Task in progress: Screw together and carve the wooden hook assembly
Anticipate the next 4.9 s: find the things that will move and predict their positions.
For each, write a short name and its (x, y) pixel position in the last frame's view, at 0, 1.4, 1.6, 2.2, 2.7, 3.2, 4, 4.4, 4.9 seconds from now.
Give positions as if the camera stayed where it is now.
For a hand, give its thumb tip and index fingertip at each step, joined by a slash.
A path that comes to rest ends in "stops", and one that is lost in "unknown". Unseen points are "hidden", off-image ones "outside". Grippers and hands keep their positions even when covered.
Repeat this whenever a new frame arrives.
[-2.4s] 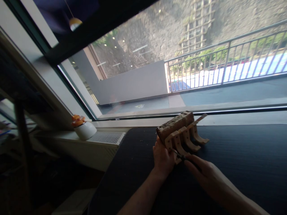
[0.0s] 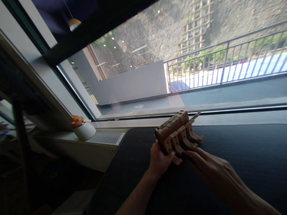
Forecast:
right hand: (192, 159)/(185, 155) (185, 158)/(184, 163) (188, 163)/(183, 155) (187, 161)/(185, 157) (193, 163)/(185, 156) (187, 162)/(184, 158) (191, 161)/(186, 158) (189, 158)/(189, 159) (193, 160)/(187, 155)

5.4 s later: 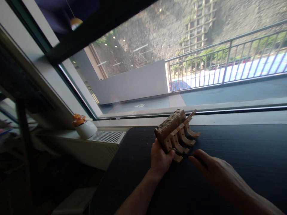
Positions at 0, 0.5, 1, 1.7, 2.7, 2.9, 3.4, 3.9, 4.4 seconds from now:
right hand: (192, 158)/(194, 161) (191, 160)/(187, 157) (188, 161)/(186, 158) (189, 156)/(188, 160) (191, 155)/(190, 156) (194, 159)/(190, 151) (193, 158)/(189, 156) (195, 158)/(189, 150) (192, 158)/(190, 156)

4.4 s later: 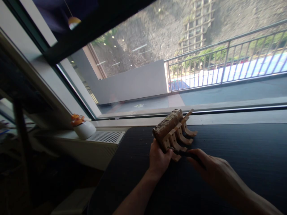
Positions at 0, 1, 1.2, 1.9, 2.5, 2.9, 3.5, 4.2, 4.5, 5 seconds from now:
black-handled screwdriver: (189, 155) (184, 156) (187, 158) (185, 157) (189, 155) (187, 156) (193, 155) (190, 157) (190, 153) (189, 156)
right hand: (191, 157)/(188, 156) (186, 158)/(185, 166) (189, 160)/(186, 153) (188, 159)/(189, 165) (196, 161)/(185, 152) (190, 157)/(193, 167) (198, 160)/(191, 153) (194, 162)/(188, 155) (199, 158)/(190, 153) (192, 157)/(192, 164)

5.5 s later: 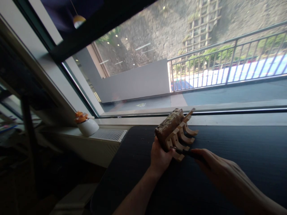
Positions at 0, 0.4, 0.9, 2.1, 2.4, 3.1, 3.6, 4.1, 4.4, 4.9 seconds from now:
wooden hook rack: (175, 132) (175, 132) (175, 132) (176, 133) (176, 133) (176, 132) (173, 130) (178, 132) (179, 133) (182, 134)
black-handled screwdriver: (193, 155) (193, 156) (192, 159) (192, 154) (191, 157) (202, 152) (199, 148) (196, 155) (194, 158) (193, 158)
left hand: (172, 148)/(163, 138) (171, 149)/(165, 140) (173, 149)/(165, 140) (172, 149)/(165, 140) (172, 149)/(164, 140) (172, 145)/(164, 138) (168, 142)/(162, 134) (168, 145)/(165, 136) (168, 146)/(165, 137) (171, 148)/(167, 138)
right hand: (199, 159)/(191, 153) (196, 159)/(191, 156) (196, 163)/(187, 154) (199, 159)/(190, 152) (195, 159)/(191, 156) (201, 159)/(199, 149) (206, 158)/(201, 147) (198, 163)/(194, 150) (197, 164)/(191, 153) (196, 164)/(190, 153)

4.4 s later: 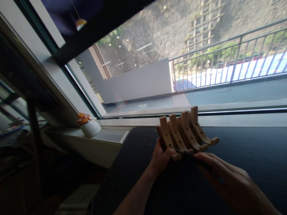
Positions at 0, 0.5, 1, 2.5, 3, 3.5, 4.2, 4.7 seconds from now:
wooden hook rack: (183, 134) (186, 136) (188, 132) (189, 145) stops
black-handled screwdriver: (199, 162) (198, 162) (191, 158) (204, 195) (205, 195) (207, 189) (203, 188) (208, 192)
left hand: (171, 149)/(168, 138) (175, 150)/(170, 140) (176, 151)/(170, 141) (177, 163)/(172, 151) stops
right hand: (202, 169)/(196, 156) (202, 168)/(195, 156) (196, 162)/(188, 155) (208, 209)/(207, 205) (212, 207)/(204, 191) (214, 202)/(207, 180) (210, 201)/(203, 186) (217, 206)/(208, 189)

